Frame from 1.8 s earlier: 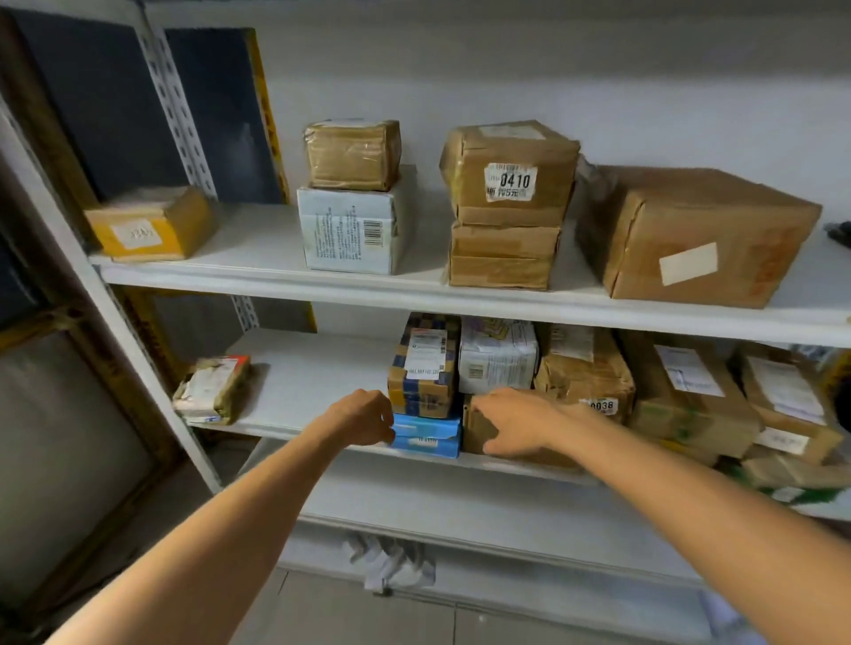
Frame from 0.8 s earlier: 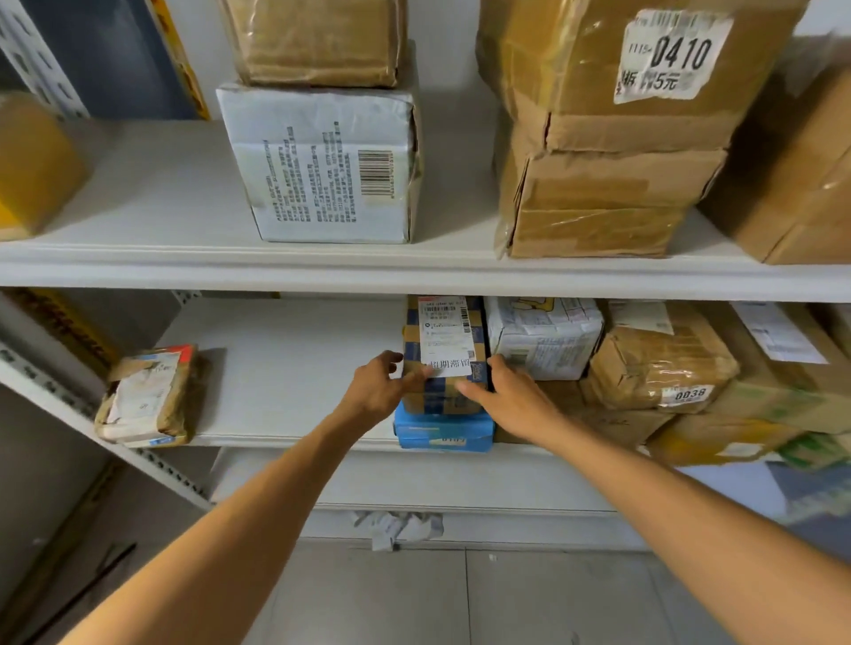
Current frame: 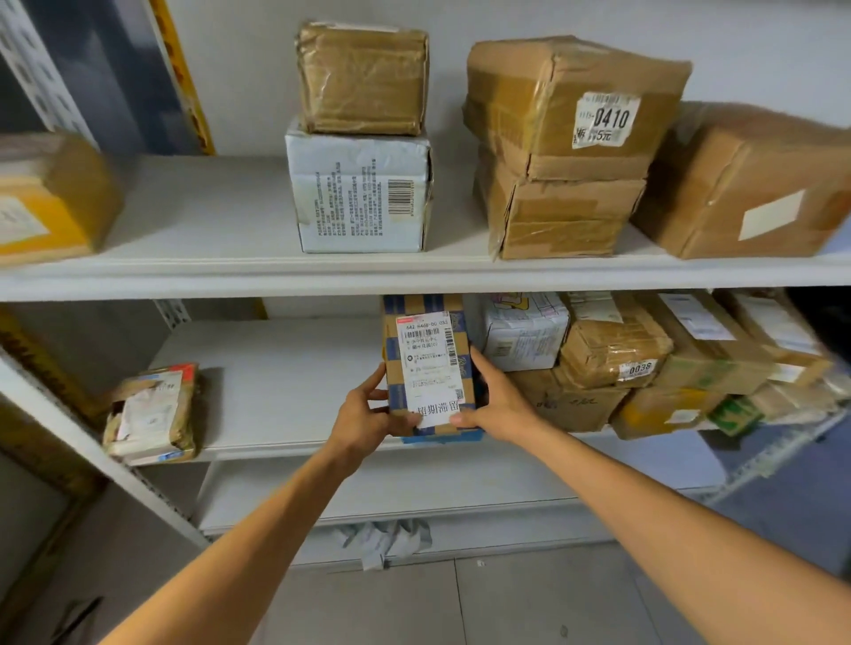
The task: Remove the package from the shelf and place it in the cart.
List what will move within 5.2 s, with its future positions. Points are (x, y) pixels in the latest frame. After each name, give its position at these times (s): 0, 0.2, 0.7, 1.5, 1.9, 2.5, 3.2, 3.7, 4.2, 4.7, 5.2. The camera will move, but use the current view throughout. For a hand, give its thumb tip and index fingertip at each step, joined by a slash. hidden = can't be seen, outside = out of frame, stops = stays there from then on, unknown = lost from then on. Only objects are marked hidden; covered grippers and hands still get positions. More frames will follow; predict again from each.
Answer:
blue and tan checkered box: (429, 363) (424, 371) (453, 385) (680, 444) outside hidden hidden hidden hidden outside outside
left hand: (417, 422)/(386, 365) (408, 438)/(383, 374) (442, 471)/(414, 398) (632, 527)/(624, 435) outside unknown
right hand: (451, 426)/(464, 348) (442, 443)/(459, 354) (480, 472)/(497, 380) (677, 552)/(754, 469) outside unknown

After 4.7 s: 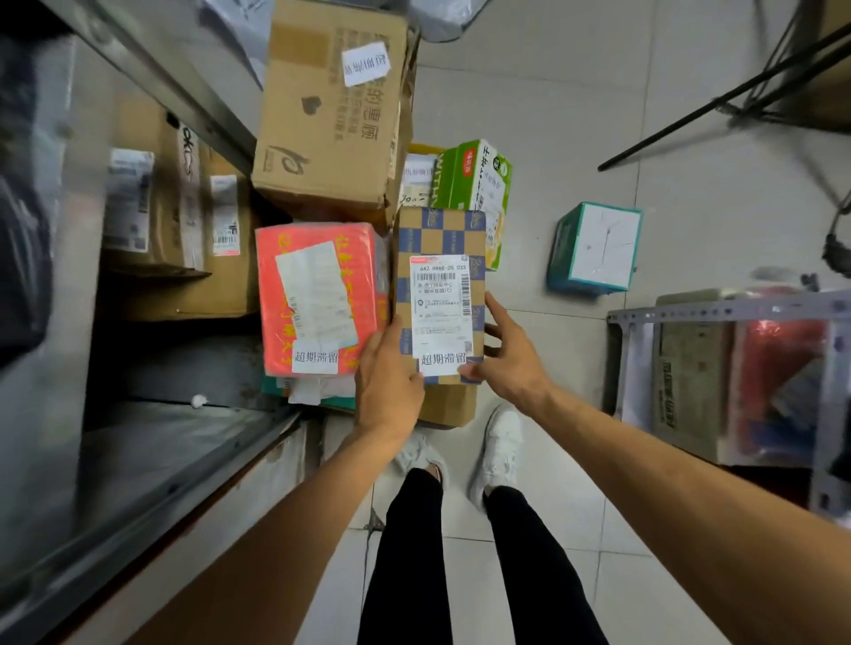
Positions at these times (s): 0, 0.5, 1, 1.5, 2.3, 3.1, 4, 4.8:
blue and tan checkered box: (440, 295) (446, 301) (449, 319) (449, 319) hidden hidden hidden hidden
left hand: (409, 370)/(405, 311) (418, 354)/(422, 306) (421, 403)/(407, 338) unknown
right hand: (464, 374)/(485, 296) (470, 364)/(492, 315) (553, 418)/(514, 307) unknown

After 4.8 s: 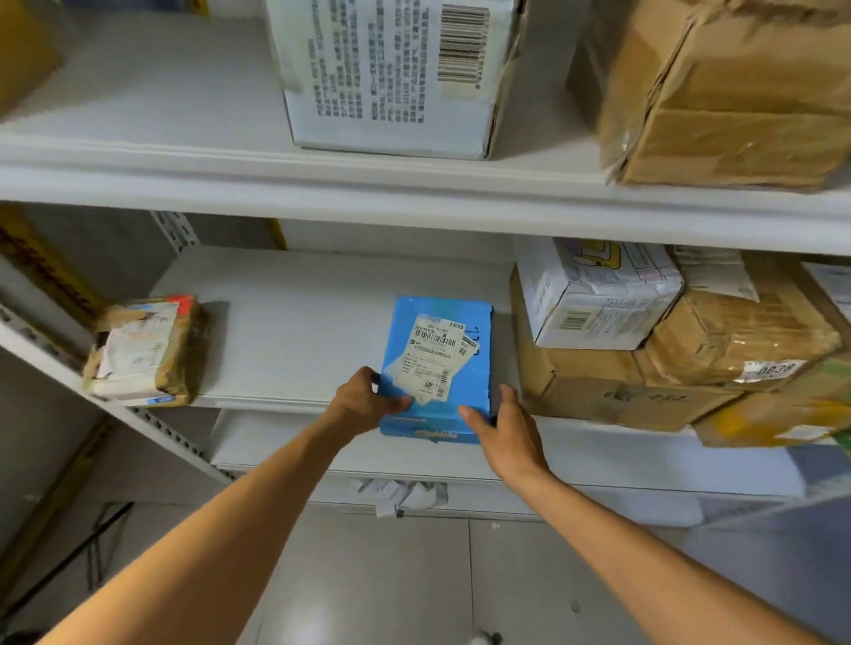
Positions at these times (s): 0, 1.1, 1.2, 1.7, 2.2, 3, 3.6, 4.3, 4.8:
bright blue box: (436, 368) (413, 348) (413, 361) (421, 382) (408, 376) (399, 351) (353, 324) (329, 332) (324, 332)
left hand: (413, 400)/(386, 383) (355, 397)/(357, 365) (346, 420)/(348, 377) (356, 453)/(339, 410) (333, 404)/(342, 363) (275, 272)/(310, 353) (313, 381)/(292, 324) (297, 352)/(284, 318) (325, 337)/(302, 290)
right hand: (462, 405)/(481, 398) (456, 409)/(474, 321) (459, 418)/(472, 335) (471, 407)/(470, 361) (451, 371)/(457, 353) (455, 260)/(447, 339) (392, 388)/(390, 323) (350, 355)/(350, 324) (381, 332)/(407, 327)

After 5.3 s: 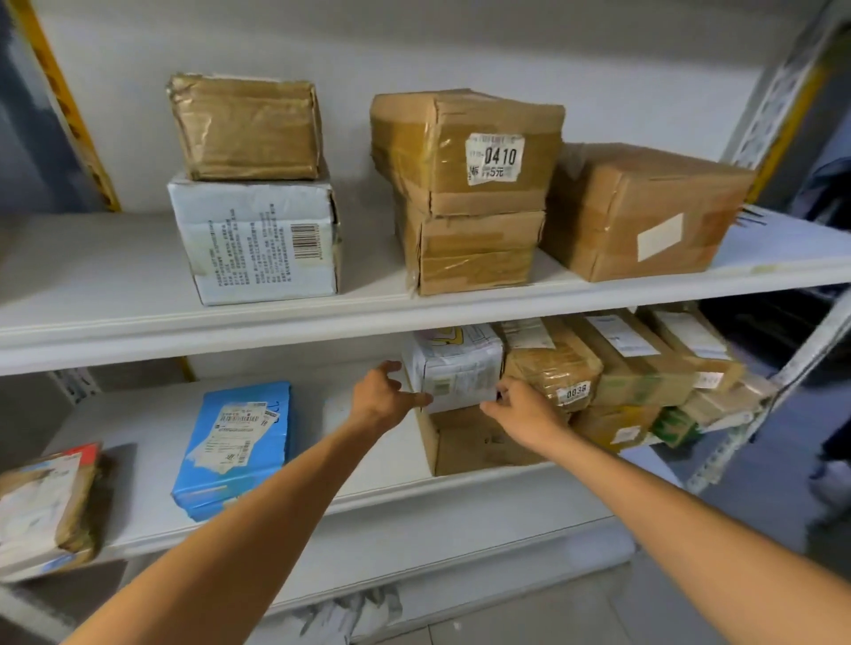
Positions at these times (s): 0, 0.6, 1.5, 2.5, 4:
white box with cartoon toast print: (455, 366) (455, 366) (427, 411) (360, 466) (352, 449)
left hand: (434, 396)/(399, 366) (455, 394)/(428, 350) (426, 467)/(407, 414) (327, 528)/(302, 462) (263, 420)/(296, 432)
right hand: (481, 401)/(485, 387) (490, 372)/(493, 344) (460, 431)/(473, 390) (401, 529)/(408, 440) (395, 394)/(379, 415)

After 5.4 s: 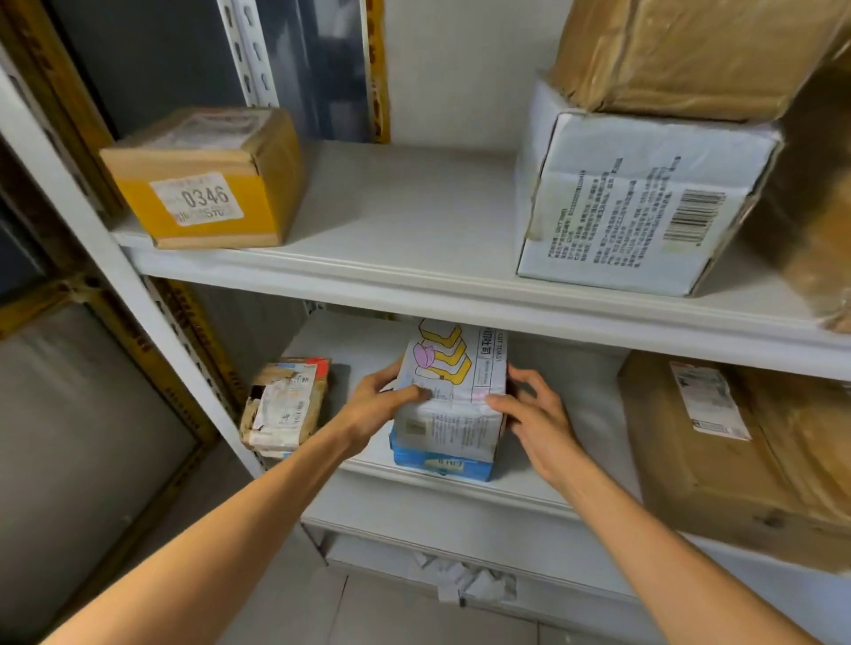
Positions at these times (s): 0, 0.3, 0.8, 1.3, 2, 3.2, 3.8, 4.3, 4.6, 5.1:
taped brown box labeled 0038: (818, 446) (818, 446) (818, 446) (834, 433) (801, 459) (840, 582) (819, 545) (815, 530) outside (848, 581)
left hand: (427, 394)/(428, 367) (431, 402)/(426, 366) (660, 479)/(646, 426) outside outside/(841, 457) outside outside outside/(837, 547) outside outside/(834, 539)
right hand: (486, 404)/(495, 377) (485, 406)/(492, 372) (766, 550)/(777, 511) outside outside outside outside outside outside outside

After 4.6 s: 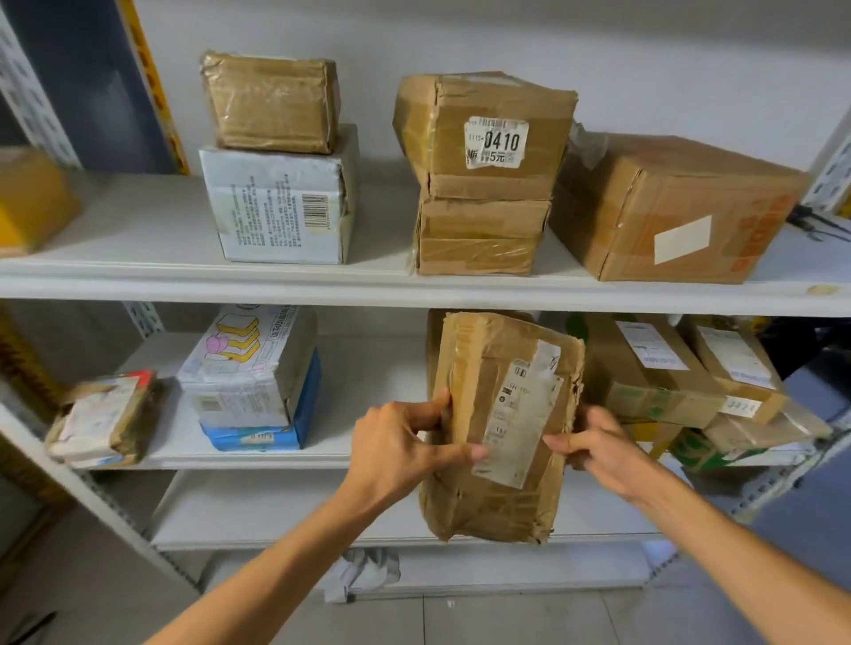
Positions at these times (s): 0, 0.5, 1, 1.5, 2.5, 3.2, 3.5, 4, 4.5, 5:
taped brown box labeled 0038: (505, 426) (494, 441) (494, 440) (504, 434) (371, 407) (365, 400) (359, 391) (359, 392) (369, 392) (369, 392)
wide brown box with handwriting: (439, 332) (439, 332) (439, 332) (439, 332) (439, 332) (439, 332) (439, 332) (439, 332) (439, 332) (535, 373)
left hand: (491, 449)/(466, 404) (457, 461)/(444, 404) (422, 399)/(445, 427) (461, 362)/(450, 404) (341, 437)/(346, 393) (351, 433)/(337, 402) (340, 427)/(331, 403) (355, 433)/(332, 413) (476, 401)/(450, 376) (483, 406)/(450, 390)
right hand: (543, 444)/(542, 416) (530, 447)/(532, 423) (544, 361)/(540, 407) (561, 357)/(537, 380) (401, 458)/(396, 421) (385, 438)/(395, 410) (382, 427)/(398, 400) (386, 454)/(396, 436) (545, 412)/(565, 393) (550, 409)/(579, 406)

